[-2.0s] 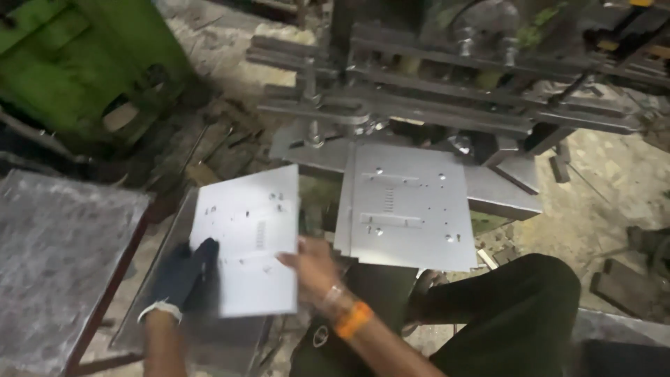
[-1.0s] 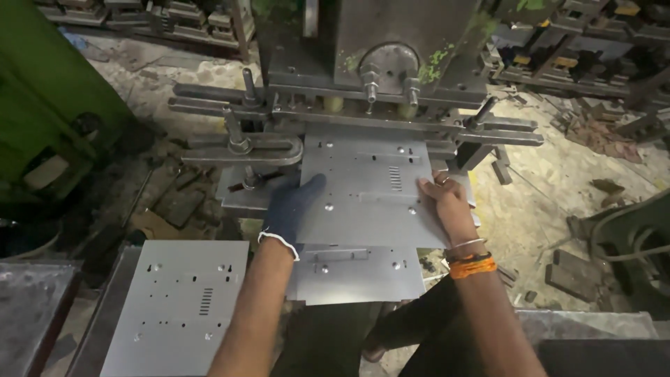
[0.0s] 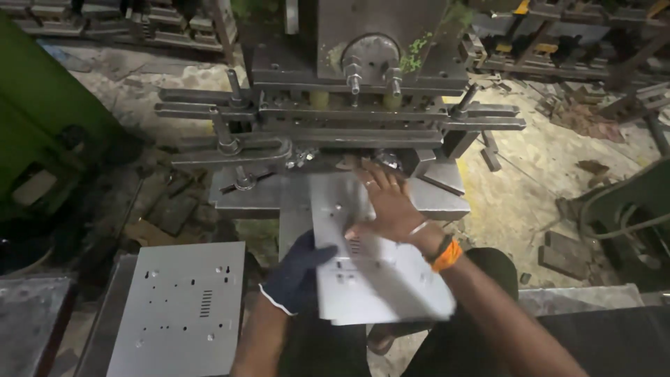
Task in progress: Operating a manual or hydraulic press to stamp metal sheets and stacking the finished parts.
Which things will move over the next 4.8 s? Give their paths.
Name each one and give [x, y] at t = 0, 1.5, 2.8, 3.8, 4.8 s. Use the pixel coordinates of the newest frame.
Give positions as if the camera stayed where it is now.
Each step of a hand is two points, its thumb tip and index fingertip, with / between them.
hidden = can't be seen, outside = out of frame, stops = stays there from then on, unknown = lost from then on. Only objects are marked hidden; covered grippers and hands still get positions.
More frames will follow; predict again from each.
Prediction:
perforated silver metal sheet: [375, 251] [351, 182] [327, 268] stops
perforated silver metal sheet: [181, 309] [181, 309] [176, 309] [353, 180] [340, 229]
left hand: [320, 236]/[340, 236] [203, 238]/[201, 235] [140, 348]/[124, 322] [304, 176]/[307, 173] [277, 205]/[316, 192]
right hand: [350, 241]/[349, 169] [400, 173]/[396, 171] [181, 368]/[179, 351] [404, 163]/[397, 164] [361, 190]/[362, 156]

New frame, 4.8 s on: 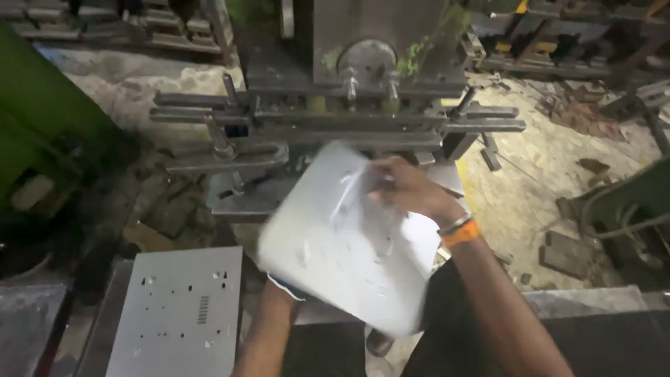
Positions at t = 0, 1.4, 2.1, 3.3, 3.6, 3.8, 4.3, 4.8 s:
perforated silver metal sheet: [351, 239] [359, 191] [357, 253] [317, 269] stops
left hand: [288, 216]/[326, 202] [218, 242]/[224, 238] [144, 312]/[115, 329] [128, 324]/[115, 343] [218, 312]/[173, 310] [229, 323]/[194, 306] [150, 327]/[102, 333] [131, 327]/[119, 336]
right hand: [372, 199]/[372, 164] [407, 177]/[404, 183] [404, 235]/[397, 241] outside/[217, 353] [240, 356]/[247, 330] [241, 352]/[252, 327] [238, 354]/[245, 333] outside/[184, 375]

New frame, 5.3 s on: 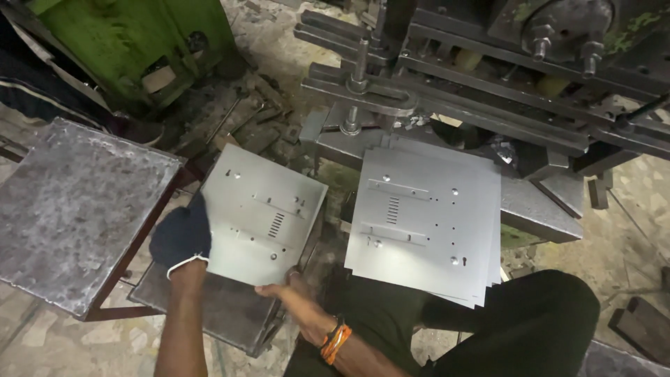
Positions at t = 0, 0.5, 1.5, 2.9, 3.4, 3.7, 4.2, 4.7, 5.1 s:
perforated silver metal sheet: [258, 218] [267, 221] [481, 154] [473, 235] [500, 189] [491, 167] [483, 154] [475, 177] [436, 223]
left hand: [201, 196]/[193, 215] [184, 189]/[186, 225] [427, 126]/[427, 136] [415, 149]/[476, 166] [457, 177]/[469, 160] [447, 135]/[449, 134] [381, 131]/[389, 129] [342, 194]/[327, 178] [344, 197]/[330, 179]
right hand: [259, 293]/[286, 265] [310, 283]/[345, 238] [541, 166]/[538, 161] [468, 205]/[482, 137] [563, 194]/[580, 183] [557, 172]/[548, 161] [550, 163]/[547, 158] [545, 192]/[542, 175] [506, 218]/[509, 211]

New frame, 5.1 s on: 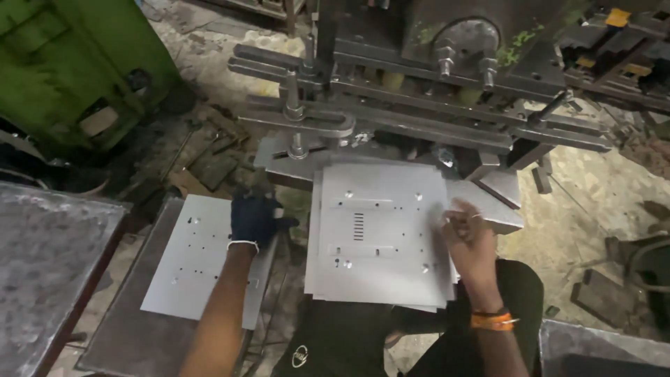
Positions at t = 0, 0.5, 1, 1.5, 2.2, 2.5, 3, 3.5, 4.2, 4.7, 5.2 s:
perforated silver metal sheet: [204, 262] [204, 262] [204, 262] [205, 291] [207, 293] [203, 294] [200, 270] [412, 210] [423, 166] [429, 219] [462, 212]
left hand: [294, 226]/[278, 209] [271, 203]/[259, 209] [255, 201]/[246, 210] [246, 223]/[223, 205] [157, 260]/[133, 274] [141, 273]/[124, 304] [123, 263]/[145, 278] [359, 215]/[361, 194] [360, 153]/[364, 153] [340, 183]/[381, 176] [390, 198]/[403, 184]
right hand: [440, 223]/[443, 215] [401, 242]/[401, 224] [241, 335]/[242, 323] [248, 334]/[255, 326] [254, 326]/[255, 323] [253, 325]/[259, 323] [253, 325]/[265, 301] [461, 220]/[452, 213] [461, 171]/[454, 174] [437, 200]/[441, 165] [467, 188]/[491, 164]

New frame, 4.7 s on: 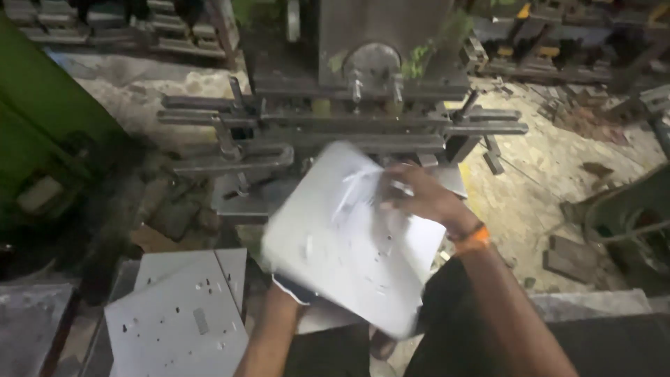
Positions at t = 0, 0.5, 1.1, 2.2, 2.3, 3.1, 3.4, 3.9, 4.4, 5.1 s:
perforated silver metal sheet: [354, 239] [374, 228] [355, 188] [342, 259] stops
perforated silver metal sheet: [176, 323] [176, 323] [176, 323] [168, 326] [162, 325] [356, 227] [362, 186] [357, 184] [365, 204] [384, 209]
left hand: [284, 213]/[326, 197] [334, 218]/[347, 201] [315, 164]/[322, 159] [111, 326]/[78, 329] [101, 313]/[73, 314] [305, 220]/[315, 207] [314, 184]/[320, 179] [308, 178]/[313, 175] [296, 187]/[329, 182] [339, 209]/[347, 196]
right hand: [385, 209]/[384, 174] [407, 193]/[427, 166] [410, 182]/[406, 180] [416, 216]/[425, 217] [414, 218]/[420, 201] [404, 222]/[404, 204] [410, 175]/[413, 181] [404, 171]/[412, 186] [400, 186]/[410, 181] [424, 192]/[442, 163]

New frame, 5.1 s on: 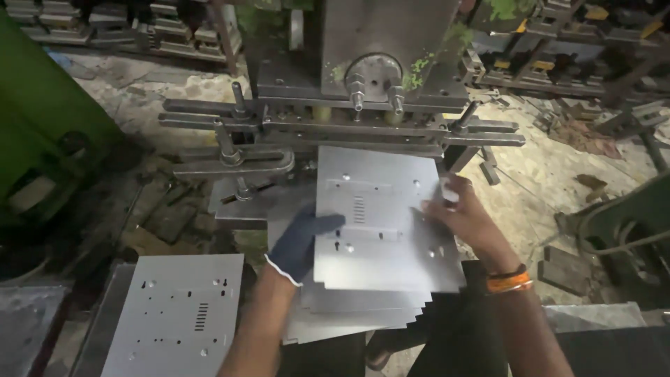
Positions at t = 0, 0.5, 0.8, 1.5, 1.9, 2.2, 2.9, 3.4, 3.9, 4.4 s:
perforated silver metal sheet: [383, 220] [357, 193] [355, 193] [366, 227] [355, 262] stops
perforated silver metal sheet: [176, 317] [176, 317] [176, 317] [176, 317] [176, 317] [176, 317] [175, 330] [168, 325] [280, 297] [358, 195]
left hand: [338, 220]/[347, 206] [300, 178]/[312, 177] [218, 226]/[224, 226] [258, 261]/[236, 264] [257, 255]/[237, 259] [246, 257]/[231, 250] [134, 336]/[115, 360] [158, 343]/[125, 338] [221, 320]/[214, 281] [309, 200]/[312, 190]
right hand: [424, 203]/[443, 174] [406, 194]/[401, 189] [405, 195]/[402, 189] [418, 233]/[416, 222] [410, 249]/[418, 227] [392, 255]/[397, 232] [222, 366]/[226, 356] outside/[204, 355] [354, 314]/[367, 304] [410, 185]/[415, 202]

